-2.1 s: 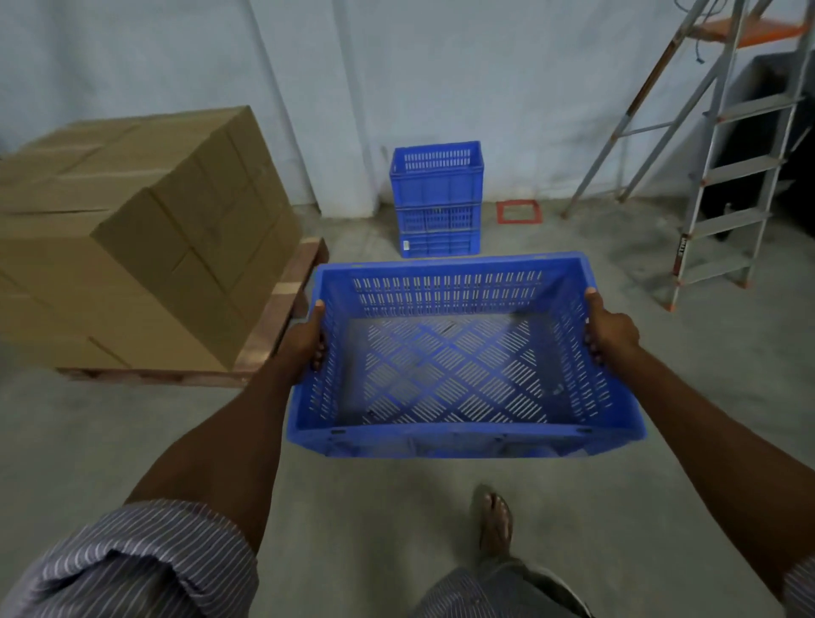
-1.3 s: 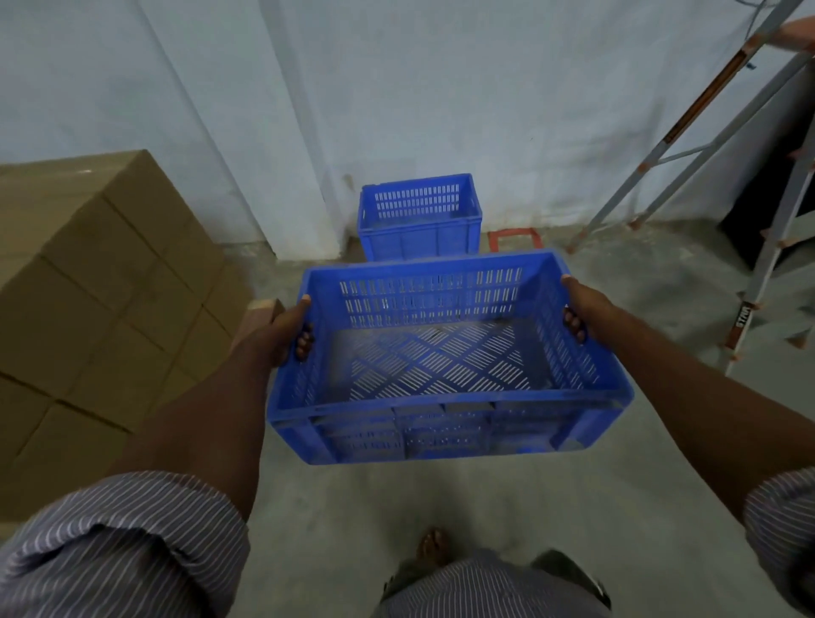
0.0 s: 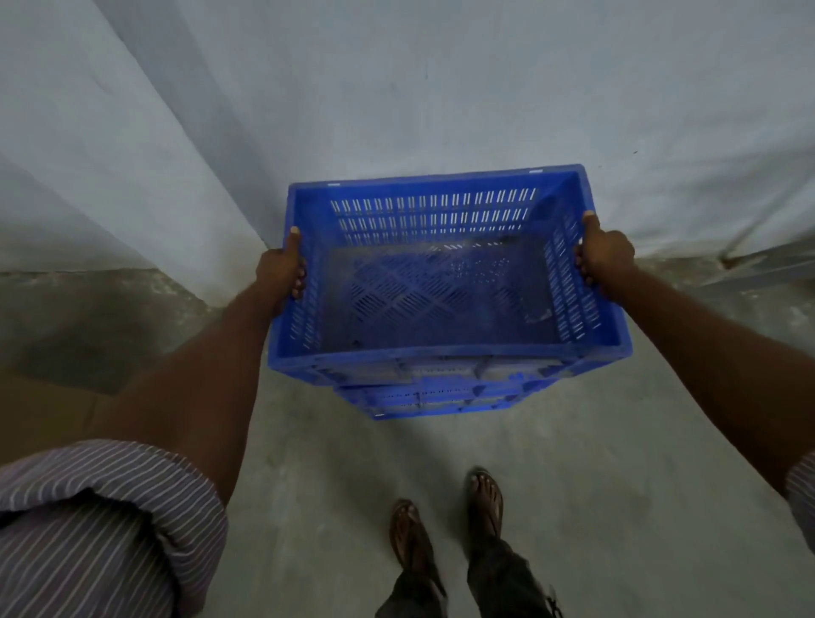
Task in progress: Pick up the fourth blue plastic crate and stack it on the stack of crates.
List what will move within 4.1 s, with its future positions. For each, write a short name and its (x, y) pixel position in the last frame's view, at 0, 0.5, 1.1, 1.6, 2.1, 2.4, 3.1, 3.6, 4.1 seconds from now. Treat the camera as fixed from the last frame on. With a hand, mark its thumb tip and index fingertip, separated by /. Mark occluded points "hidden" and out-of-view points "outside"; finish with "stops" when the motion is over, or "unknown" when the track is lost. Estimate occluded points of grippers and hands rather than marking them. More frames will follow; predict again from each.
blue plastic crate: (443, 278) (443, 258) (455, 272) (454, 288) (460, 293) (461, 291) (458, 298) (468, 317) (468, 317)
left hand: (301, 225)/(303, 268) (319, 215)/(322, 251) (323, 232)/(329, 267) (329, 244)/(334, 283) (330, 255)/(337, 292) (330, 256)/(337, 290) (321, 285)/(315, 310) (359, 472)/(346, 455) outside
right hand: (590, 201)/(574, 257) (562, 197)/(570, 228) (568, 198)/(569, 235) (575, 217)/(581, 244) (578, 222)/(586, 245) (581, 212)/(577, 254) (588, 255)/(593, 266) (634, 444)/(628, 428) outside

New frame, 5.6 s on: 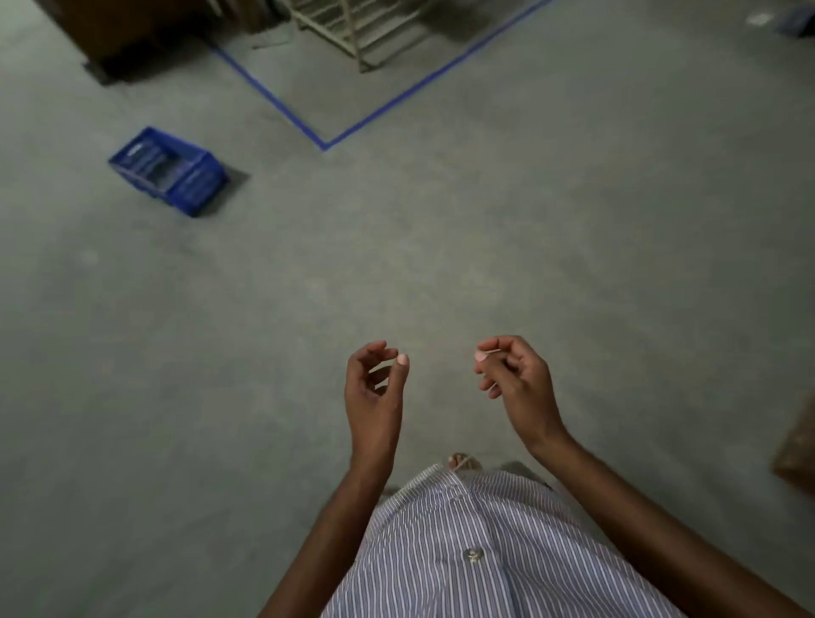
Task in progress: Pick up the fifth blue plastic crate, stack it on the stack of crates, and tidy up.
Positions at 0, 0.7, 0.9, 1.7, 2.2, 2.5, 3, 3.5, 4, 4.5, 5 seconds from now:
dusty blue plastic crate with white label: (169, 169) (169, 169) (169, 169) (169, 169) (169, 169) (169, 169) (169, 169) (169, 168) (156, 138) (164, 139) (156, 122)
left hand: (394, 351)/(380, 340) (119, 160)/(109, 159) (64, 114)/(58, 116) outside outside (7, 62)/(7, 61) (75, 130)/(79, 130) (109, 160)/(114, 157) (91, 119)/(95, 118) (120, 97)/(126, 103) (111, 79)/(118, 87)
right hand: (473, 351)/(473, 348) (177, 155)/(180, 155) (126, 107)/(128, 107) (3, 39)/(3, 39) (0, 39)/(4, 41) (28, 57)/(35, 61) (97, 136)/(97, 132) (131, 174)/(134, 171) (100, 141)/(105, 138) (106, 145)/(110, 141) (137, 164)/(148, 161)

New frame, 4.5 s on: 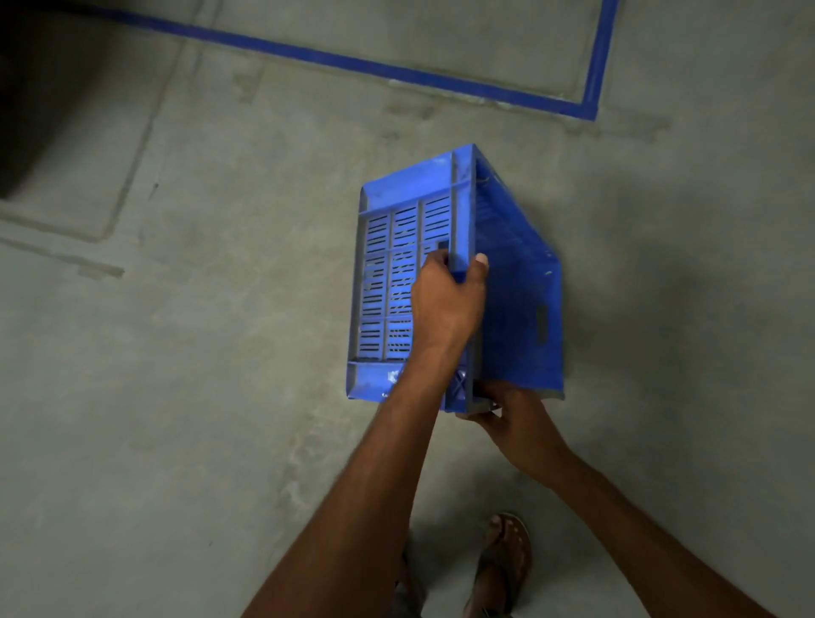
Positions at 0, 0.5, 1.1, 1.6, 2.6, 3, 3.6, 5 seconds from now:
dusty blue plastic crate with white label: (456, 280) (475, 253) (509, 264) (555, 308) outside outside hidden hidden
left hand: (481, 249)/(464, 256) (594, 201)/(543, 219) outside/(716, 240) (503, 42)/(480, 152) unknown
right hand: (460, 410)/(459, 393) (576, 399)/(578, 370) (692, 367)/(657, 385) outside unknown

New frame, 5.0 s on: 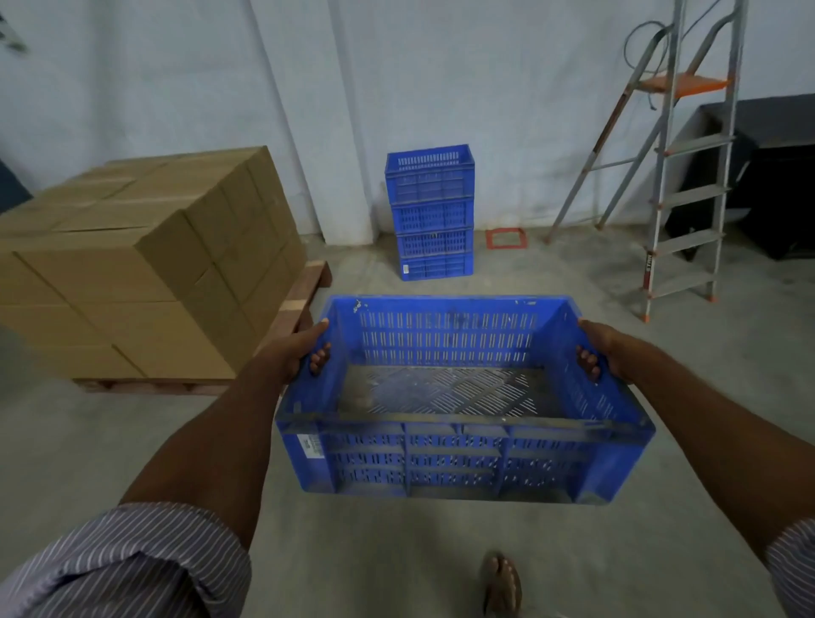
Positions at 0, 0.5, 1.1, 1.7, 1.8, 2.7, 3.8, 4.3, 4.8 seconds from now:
dusty blue plastic crate with white label: (458, 398) (438, 263) (424, 182) (427, 148) (426, 149) (429, 147) (430, 152) stops
left hand: (330, 321)/(326, 350) (347, 197)/(347, 216) (356, 127)/(356, 145) (372, 104)/(373, 119) (374, 106)/(375, 119) (385, 114)/(387, 123) (386, 119)/(388, 130) stops
right hand: (578, 319)/(582, 350) (517, 180)/(516, 206) (483, 118)/(478, 146) (473, 92)/(470, 112) (470, 96)/(467, 113) (462, 104)/(460, 113) (467, 109)/(469, 122) (468, 116)/(471, 125) (471, 116)/(471, 125)

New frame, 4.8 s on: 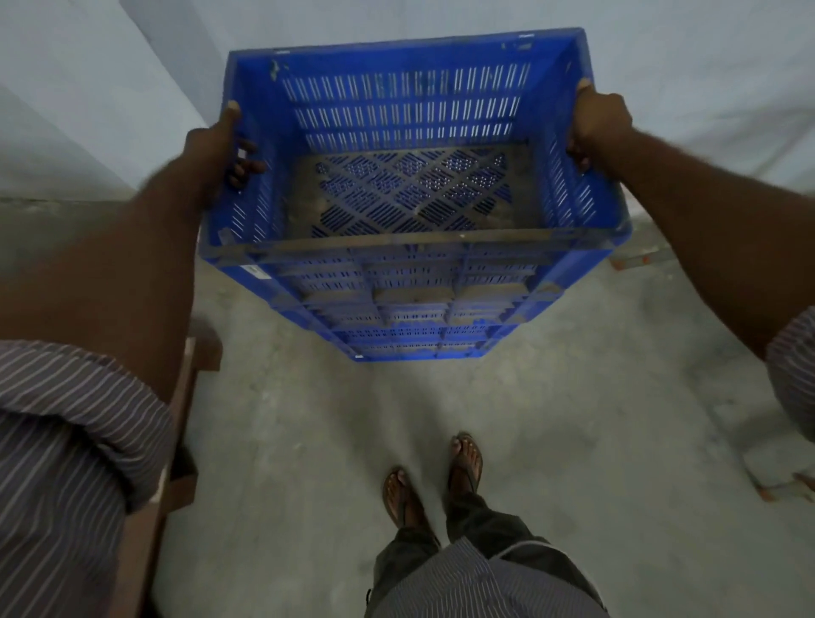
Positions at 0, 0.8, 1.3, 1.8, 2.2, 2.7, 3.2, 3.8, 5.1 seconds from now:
dusty blue plastic crate with white label: (413, 172) (417, 169) (412, 182) (414, 212) stops
left hand: (235, 98)/(254, 149) (235, 114)/(228, 144) (337, 254)/(317, 253) (380, 321)/(380, 309) (385, 319)/(380, 304) (407, 330)/(399, 323) (410, 326)/(406, 322) (411, 348)/(420, 337) (451, 342)/(444, 341)
right hand: (584, 81)/(574, 118) (584, 81)/(594, 102) (528, 214)/(543, 221) (492, 312)/(489, 300) (493, 305)/(491, 293) (488, 329)/(489, 321) (478, 323)/(480, 319) (481, 343)/(475, 333) (489, 342)/(505, 335)

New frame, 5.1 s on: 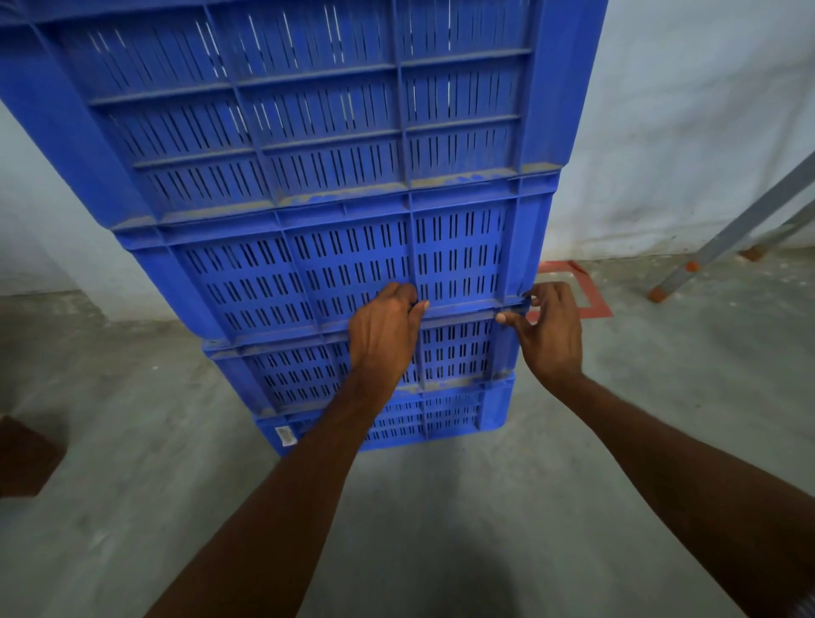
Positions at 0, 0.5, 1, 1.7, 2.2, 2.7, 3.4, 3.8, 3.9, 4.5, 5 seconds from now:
left hand: (422, 298)/(409, 305) (426, 193)/(429, 169) (436, 190)/(436, 173) outside outside outside outside outside unknown
right hand: (497, 310)/(524, 298) (505, 196)/(556, 150) (519, 167)/(572, 125) outside outside outside outside outside outside outside outside

